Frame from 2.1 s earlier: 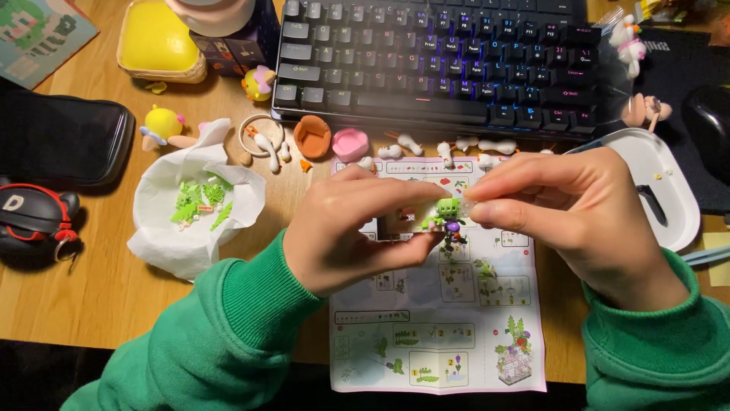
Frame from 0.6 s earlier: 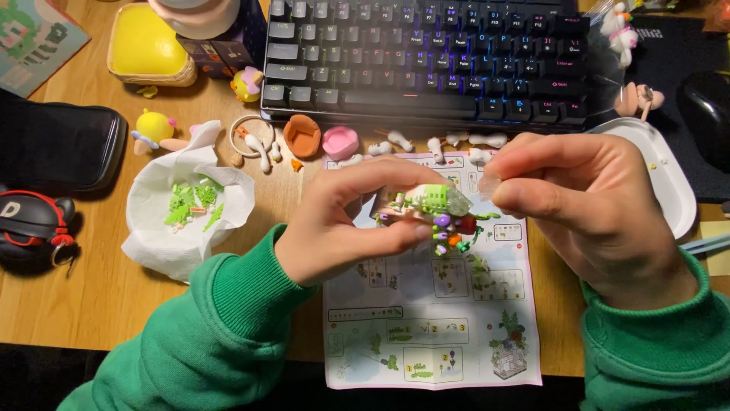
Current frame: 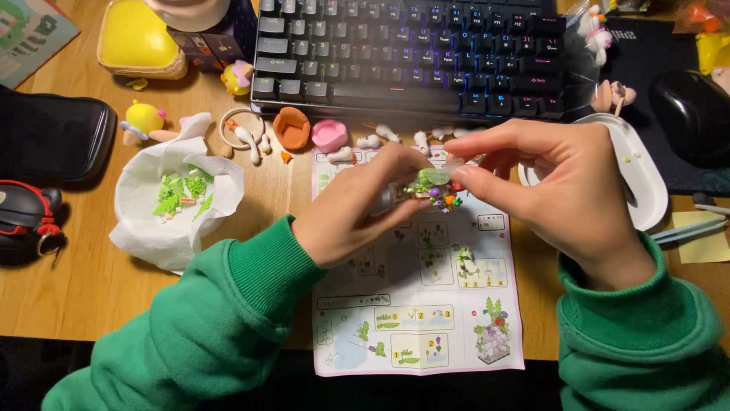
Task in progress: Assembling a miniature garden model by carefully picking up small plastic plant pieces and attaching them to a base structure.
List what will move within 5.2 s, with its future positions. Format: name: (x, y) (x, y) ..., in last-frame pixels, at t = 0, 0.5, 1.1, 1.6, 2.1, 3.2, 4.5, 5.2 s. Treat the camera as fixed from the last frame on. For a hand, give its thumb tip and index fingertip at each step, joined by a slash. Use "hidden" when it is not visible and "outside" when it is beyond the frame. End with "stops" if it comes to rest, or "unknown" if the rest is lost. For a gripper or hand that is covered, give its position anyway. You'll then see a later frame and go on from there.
small clear plastic piece: (454, 163) (426, 172) (406, 178) (404, 177) (400, 174) (400, 170) hidden (407, 181)
left hand: (425, 205)/(425, 174) (419, 202)/(402, 181) (419, 201)/(399, 176) (420, 200)/(398, 174) (420, 198)/(398, 175) (420, 199)/(400, 174) (418, 199)/(397, 174) (413, 205)/(390, 187)
right hand: (456, 171)/(451, 150) (424, 180)/(422, 157) (410, 185)/(411, 172) (408, 183)/(413, 174) (405, 184)/(410, 172) (410, 178)/(414, 163) (399, 183)/(408, 168) (413, 196)/(409, 173)

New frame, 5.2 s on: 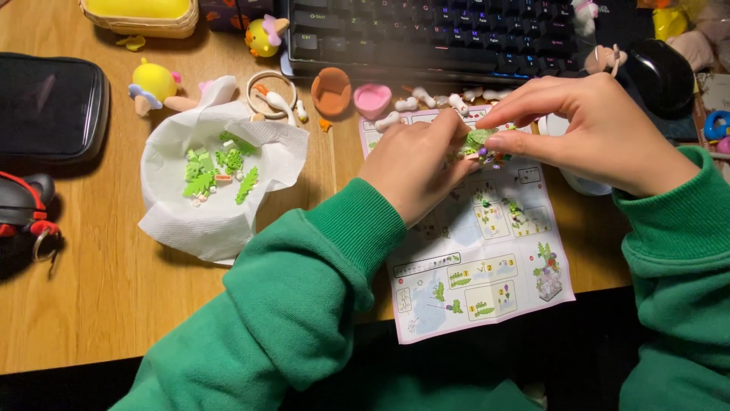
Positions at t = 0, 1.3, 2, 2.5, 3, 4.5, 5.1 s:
miniature brick garden model: (479, 146) (476, 179) stops
small clear plastic piece: (481, 135) (488, 80) (582, 124) (536, 134) (521, 143) hidden hidden
left hand: (472, 163)/(452, 146) (480, 185)/(471, 161) (486, 183)/(476, 159) (492, 188)/(482, 155) (493, 178)/(493, 152) (469, 105)/(473, 121) (461, 97)/(474, 105)
right hand: (492, 147)/(481, 126) (487, 83)/(491, 75) (565, 124)/(613, 91) (530, 139)/(541, 127) (537, 143)/(521, 134) (507, 125)/(513, 129) (522, 354)/(497, 322)

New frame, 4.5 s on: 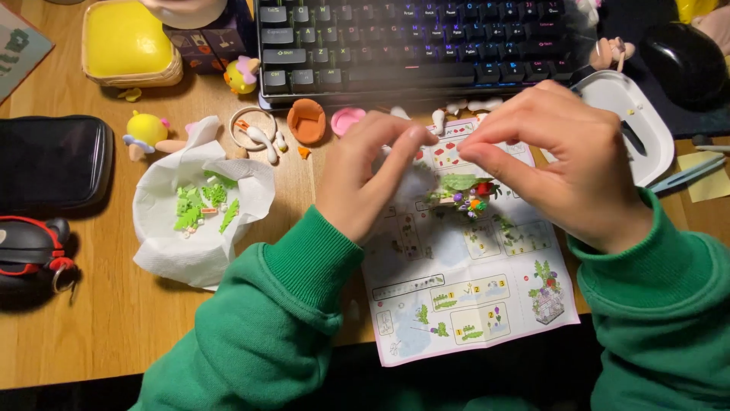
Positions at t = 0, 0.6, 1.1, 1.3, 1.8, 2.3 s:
left hand: (418, 133)/(433, 144) (395, 131)/(424, 132) (385, 197)/(370, 211) (368, 241)/(360, 250) (354, 373)/(360, 372) outside
right hand: (460, 149)/(469, 152) (478, 385)/(450, 353) (454, 409)/(442, 396) (424, 349)/(417, 322) outside/(404, 407) outside

